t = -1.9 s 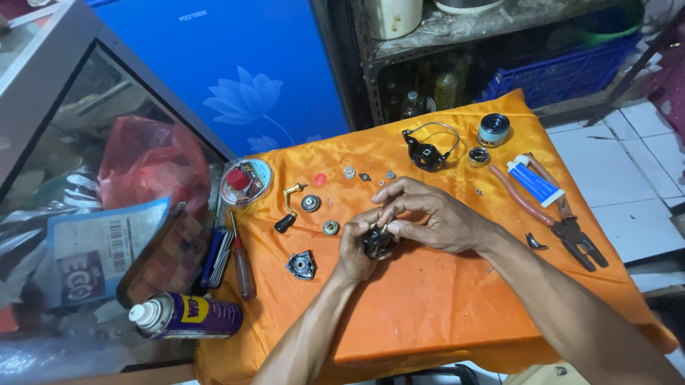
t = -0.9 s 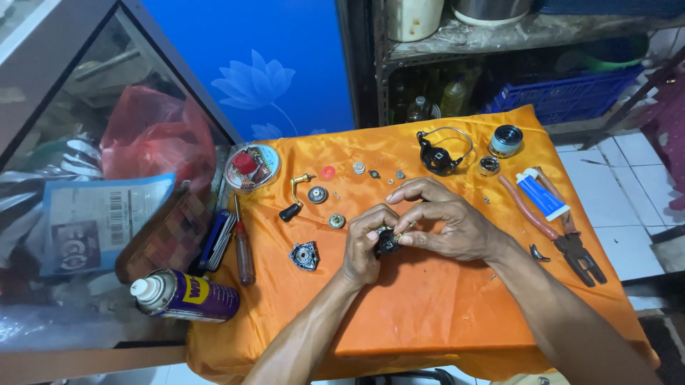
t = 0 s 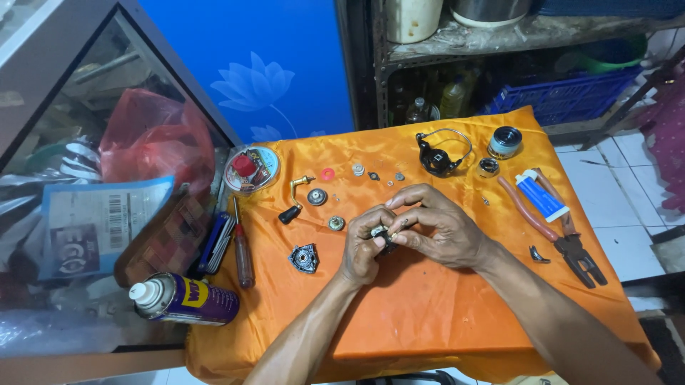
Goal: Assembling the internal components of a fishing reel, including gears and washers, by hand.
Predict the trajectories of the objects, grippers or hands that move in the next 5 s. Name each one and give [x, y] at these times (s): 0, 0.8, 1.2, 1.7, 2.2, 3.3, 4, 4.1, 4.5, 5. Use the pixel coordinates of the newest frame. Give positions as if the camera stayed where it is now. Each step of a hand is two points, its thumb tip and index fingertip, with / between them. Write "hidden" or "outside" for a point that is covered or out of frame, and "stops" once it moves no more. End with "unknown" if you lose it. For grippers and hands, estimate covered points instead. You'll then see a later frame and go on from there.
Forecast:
black fishing reel body with metal shaft: [383, 240] [381, 241] [381, 242] [382, 241] [380, 240] [380, 237] [368, 224] [365, 224] [365, 220] [369, 218]
left hand: [383, 239]/[393, 233] [375, 234]/[395, 235] [376, 231]/[396, 233] [378, 231]/[398, 231] [377, 231]/[397, 234] [379, 222]/[395, 222] [354, 199]/[379, 208] [352, 197]/[375, 206] [354, 195]/[378, 200] [357, 192]/[388, 198]
right hand: [395, 236]/[390, 229] [392, 234]/[387, 227] [394, 233]/[389, 227] [395, 230]/[391, 226] [393, 234]/[388, 226] [392, 222]/[389, 217] [397, 218]/[396, 199] [393, 224]/[391, 211] [385, 229]/[373, 216] [384, 225]/[373, 213]

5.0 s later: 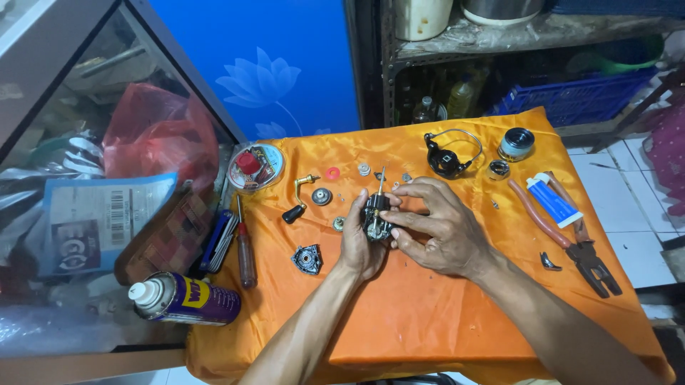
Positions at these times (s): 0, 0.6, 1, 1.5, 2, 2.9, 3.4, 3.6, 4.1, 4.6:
left hand: [364, 192]/[396, 199] [351, 187]/[399, 192] [355, 187]/[409, 198] [360, 189]/[402, 206] stops
right hand: [393, 227]/[381, 215] [395, 231]/[389, 213] [392, 232]/[387, 217] [392, 233]/[385, 218] [391, 232]/[382, 219] [404, 223]/[399, 202] [409, 210]/[413, 205] [399, 226]/[396, 215] [394, 232]/[383, 218] [393, 234]/[383, 219]

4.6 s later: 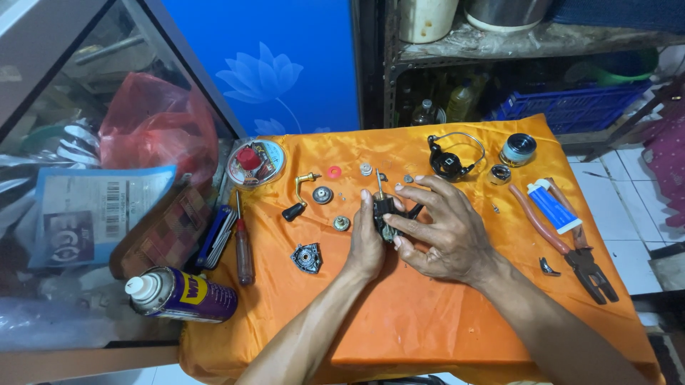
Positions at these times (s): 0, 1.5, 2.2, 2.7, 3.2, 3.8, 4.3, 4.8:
black fishing reel body with metal shaft: [385, 219] [381, 217] [388, 216] [388, 215] [382, 213] [386, 226] [403, 240] [404, 242]
left hand: [362, 191]/[404, 207] [358, 189]/[395, 200] [365, 195]/[405, 202] [363, 198]/[401, 202] [356, 188]/[392, 196] [367, 189]/[402, 213] [400, 200]/[427, 210] [404, 206]/[427, 218]
right hand: [396, 235]/[386, 220] [398, 229]/[395, 209] [388, 236]/[387, 218] [390, 232]/[388, 215] [406, 221]/[415, 209] [458, 176]/[441, 168] [416, 213]/[411, 218] [416, 212]/[410, 217]

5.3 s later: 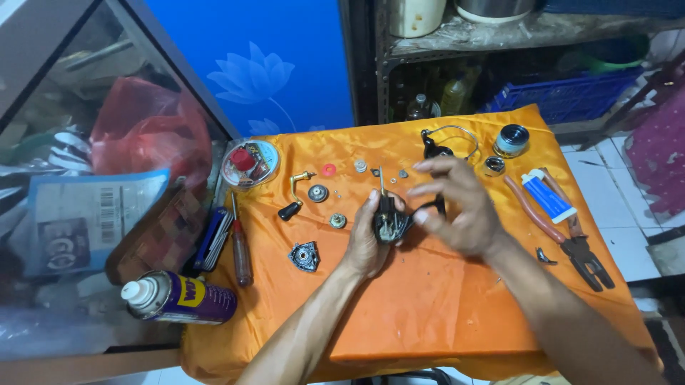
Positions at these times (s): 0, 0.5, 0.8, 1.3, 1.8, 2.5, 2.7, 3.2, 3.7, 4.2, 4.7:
black fishing reel body with metal shaft: [389, 221] [385, 215] [387, 213] [385, 212] [377, 212] stops
left hand: [376, 191]/[406, 207] [367, 189]/[392, 197] [374, 193]/[393, 198] [372, 195]/[388, 199] [353, 189]/[386, 193] [357, 189]/[386, 195] [363, 190]/[388, 196] [356, 190]/[381, 196] [351, 185]/[386, 193] [358, 189]/[387, 196] [358, 189]/[386, 197]
right hand: [415, 219]/[410, 194] [393, 231]/[386, 213] [391, 231]/[383, 215] [387, 231]/[376, 214] [400, 222]/[396, 202] [387, 231]/[378, 212] [386, 234]/[375, 214] [385, 228]/[378, 209] [396, 226]/[392, 207] [389, 230]/[379, 211] [387, 230]/[377, 212]

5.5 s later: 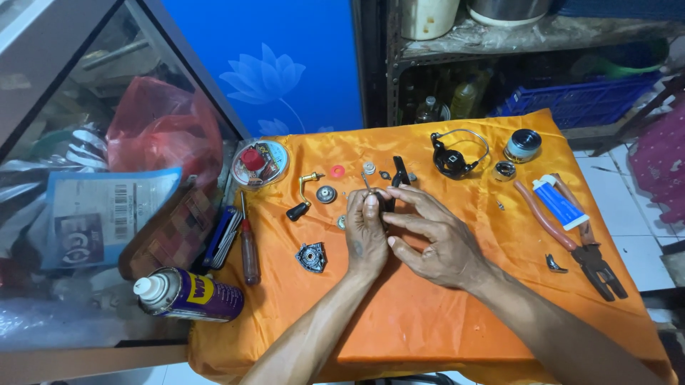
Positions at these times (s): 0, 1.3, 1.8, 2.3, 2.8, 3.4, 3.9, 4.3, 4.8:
black fishing reel body with metal shaft: [385, 209] [399, 233] [404, 236] [392, 217] [394, 214] [387, 212] [390, 213] [390, 222] [404, 236]
left hand: [369, 196]/[390, 199] [393, 199]/[420, 226] [402, 197]/[425, 221] [373, 188]/[401, 198] [375, 192]/[398, 200] [365, 188]/[393, 195] [368, 188]/[396, 197] [378, 189]/[406, 208] [388, 190]/[424, 223]
right hand: [387, 238]/[379, 215] [440, 188]/[419, 178] [423, 205]/[406, 198] [405, 232]/[397, 214] [403, 232]/[391, 216] [402, 230]/[395, 212] [401, 234]/[392, 215] [455, 181]/[447, 166] [418, 202]/[407, 205]

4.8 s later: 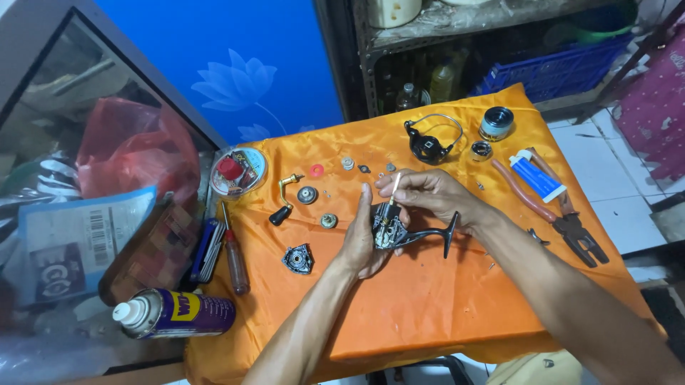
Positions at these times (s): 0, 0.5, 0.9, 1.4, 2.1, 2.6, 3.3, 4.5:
black fishing reel body with metal shaft: [387, 228] [389, 229] [387, 225] [371, 213] [366, 210] [366, 210] [380, 223] [387, 227]
left hand: [367, 184]/[406, 213] [364, 187]/[406, 217] [355, 185]/[406, 215] [331, 187]/[390, 195] [324, 189]/[379, 192] [326, 188]/[377, 196] [347, 183]/[402, 215] [364, 185]/[405, 212]
right hand: [396, 193]/[387, 197] [393, 196]/[392, 204] [415, 163]/[400, 172] [378, 238]/[374, 211] [374, 237]/[372, 212] [368, 240]/[366, 210] [404, 180]/[391, 173] [396, 198]/[391, 202]

